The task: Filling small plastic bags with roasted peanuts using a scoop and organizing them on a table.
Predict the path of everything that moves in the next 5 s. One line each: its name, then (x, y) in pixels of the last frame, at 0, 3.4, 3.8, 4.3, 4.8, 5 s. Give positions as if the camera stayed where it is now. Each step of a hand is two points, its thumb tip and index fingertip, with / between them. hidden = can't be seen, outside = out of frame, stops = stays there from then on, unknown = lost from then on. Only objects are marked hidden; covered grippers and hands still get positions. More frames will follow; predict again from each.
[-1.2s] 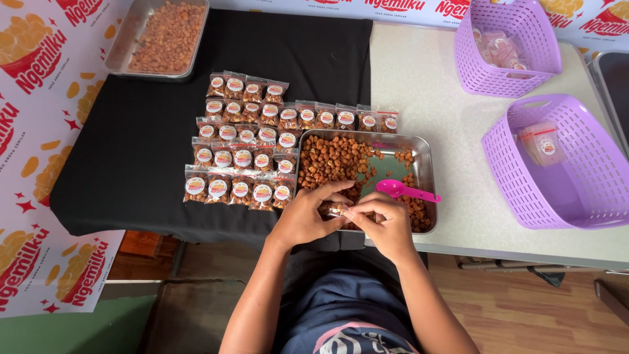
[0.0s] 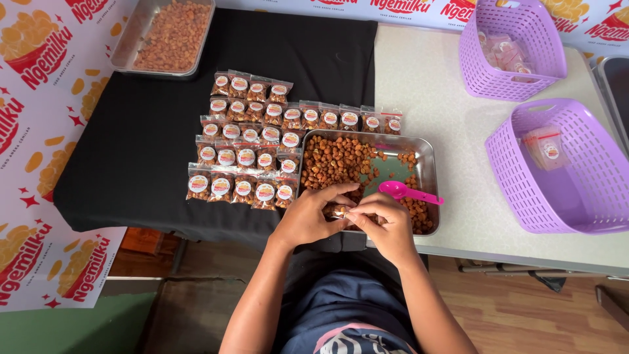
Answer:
small labeled bag of peanuts: (338, 209) (345, 186) (340, 181) (291, 89) (297, 87) (300, 93)
left hand: (345, 224)/(359, 184) (348, 199)/(340, 172) (344, 188)/(336, 167) (294, 101)/(281, 81) (302, 92)/(290, 89) (304, 93)/(290, 92)
right hand: (350, 213)/(349, 213) outside (426, 240)/(439, 209) (367, 220)/(370, 203) stops

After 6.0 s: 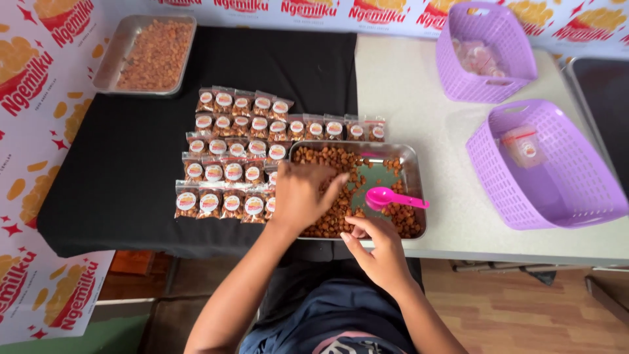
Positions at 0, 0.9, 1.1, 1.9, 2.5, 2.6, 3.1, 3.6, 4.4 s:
small clear labeled zip bag: (527, 148) (525, 148) (524, 148) (520, 150) (526, 149) (525, 148) (525, 149) (524, 150) (415, 157)
left hand: (347, 176)/(334, 174) (341, 189)/(332, 188) (341, 190)/(332, 189) (341, 191)/(331, 188) (341, 191)/(332, 188) (340, 192)/(331, 189) (340, 192)/(331, 189) (339, 192)/(331, 190) (343, 190)/(340, 183)
right hand: (343, 235)/(345, 221) (515, 143)/(518, 139) (519, 159)/(535, 161) (538, 161)/(534, 160) (541, 151)/(546, 153) (540, 151)/(544, 156) (543, 157)/(523, 151) (544, 156)/(529, 152) (433, 159)/(427, 159)

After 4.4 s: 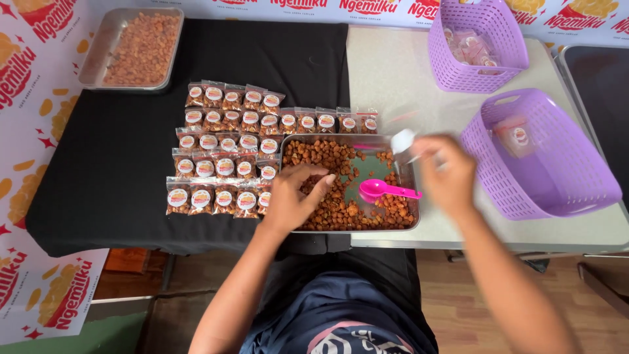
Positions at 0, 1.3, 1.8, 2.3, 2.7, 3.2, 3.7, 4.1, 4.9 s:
small clear labeled zip bag: (404, 144) (337, 195) (341, 198) (335, 201) (332, 205) stops
left hand: (333, 179)/(330, 173) (344, 198)/(345, 182) (345, 214)/(348, 186) (340, 209)/(349, 186) (338, 225)/(343, 182) (338, 225)/(343, 191) (337, 223)/(341, 190) (339, 222)/(341, 186) (340, 224)/(343, 191)
right hand: (423, 146)/(417, 147) (342, 204)/(335, 191) (341, 212)/(327, 194) (348, 206)/(340, 209) (352, 206)/(339, 209) (351, 209)/(335, 214) (348, 209)/(336, 217) (347, 205)/(335, 208) (347, 209)/(333, 211)

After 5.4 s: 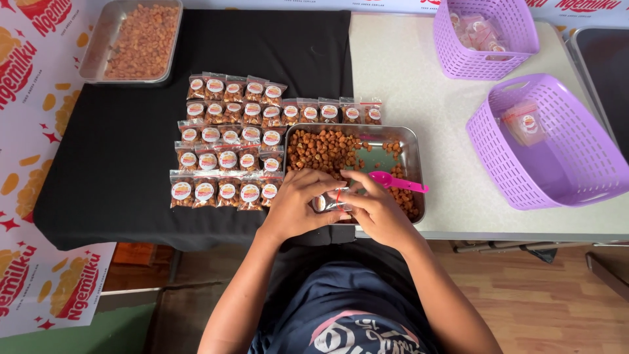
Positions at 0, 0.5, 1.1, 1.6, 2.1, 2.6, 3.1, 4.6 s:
small clear labeled zip bag: (331, 201) (329, 198) (328, 198) (329, 198) (329, 196) (326, 186) stops
pink plastic scoop: (395, 182) (395, 182) (395, 182) (395, 182) (395, 182) (388, 181) (388, 183) (366, 177)
left hand: (345, 217)/(345, 185) (344, 213)/(342, 183) (343, 212)/(341, 184) (343, 210)/(341, 183) (342, 209)/(339, 182) (339, 198)/(332, 169) stops
right hand: (349, 202)/(333, 199) (346, 207)/(335, 196) (347, 206)/(339, 197) (348, 207)/(336, 191) (353, 196)/(349, 194) (390, 186)/(398, 173) (402, 188)/(401, 181) (367, 183)/(371, 176)

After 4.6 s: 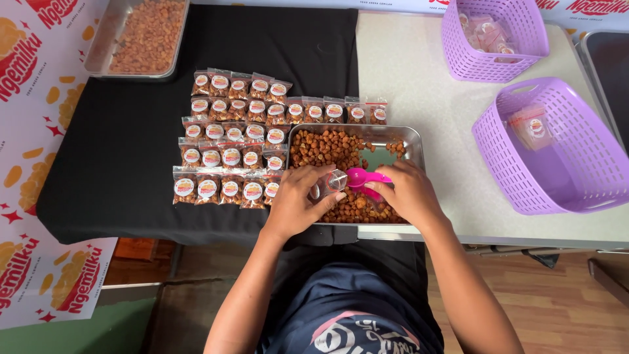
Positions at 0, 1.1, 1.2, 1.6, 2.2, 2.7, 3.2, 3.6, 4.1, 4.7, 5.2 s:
small clear labeled zip bag: (329, 184) (328, 185) (328, 186) (328, 187) (328, 185) (324, 181) (273, 167) (299, 172) (313, 176) (315, 177) (318, 180)
pink plastic scoop: (370, 177) (379, 168) (381, 167) (371, 179) (361, 179) (371, 174) (376, 188) (387, 183) (391, 174) (373, 168) (379, 173)
left hand: (341, 197)/(333, 167) (341, 198)/(333, 168) (341, 198)/(333, 168) (343, 197)/(334, 167) (344, 197)/(335, 167) (338, 195)/(330, 166) (252, 160)/(284, 142) (282, 176)/(314, 157) (316, 184)/(317, 161) (323, 188)/(321, 166) (327, 190)/(323, 169)
right hand: (371, 183)/(375, 176) (383, 174)/(386, 166) (388, 175)/(392, 163) (376, 186)/(379, 168) (371, 187)/(362, 175) (382, 184)/(381, 170) (381, 197)/(387, 183) (387, 191)/(395, 179) (390, 183)/(397, 172) (370, 176)/(375, 167) (379, 181)/(382, 170)

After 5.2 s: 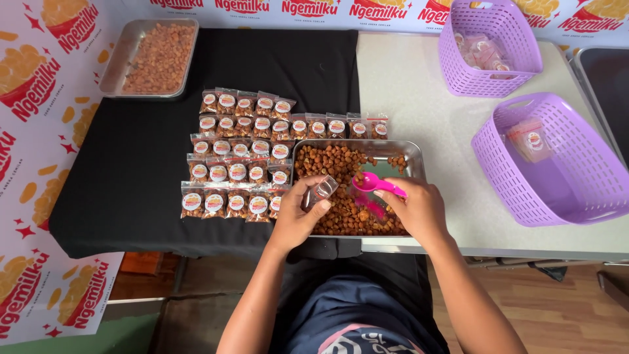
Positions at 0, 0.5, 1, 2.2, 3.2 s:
pink plastic scoop: (378, 184) (379, 188) (371, 196) (379, 190) (368, 178)
left hand: (328, 201)/(324, 181) (338, 212)/(327, 186) (342, 213)/(329, 184) (331, 199)/(314, 172) (333, 200)/(320, 172)
right hand: (379, 192)/(382, 181) (383, 201)/(386, 181) (378, 207)/(380, 191) (380, 202)/(390, 187) (364, 187)/(368, 176)

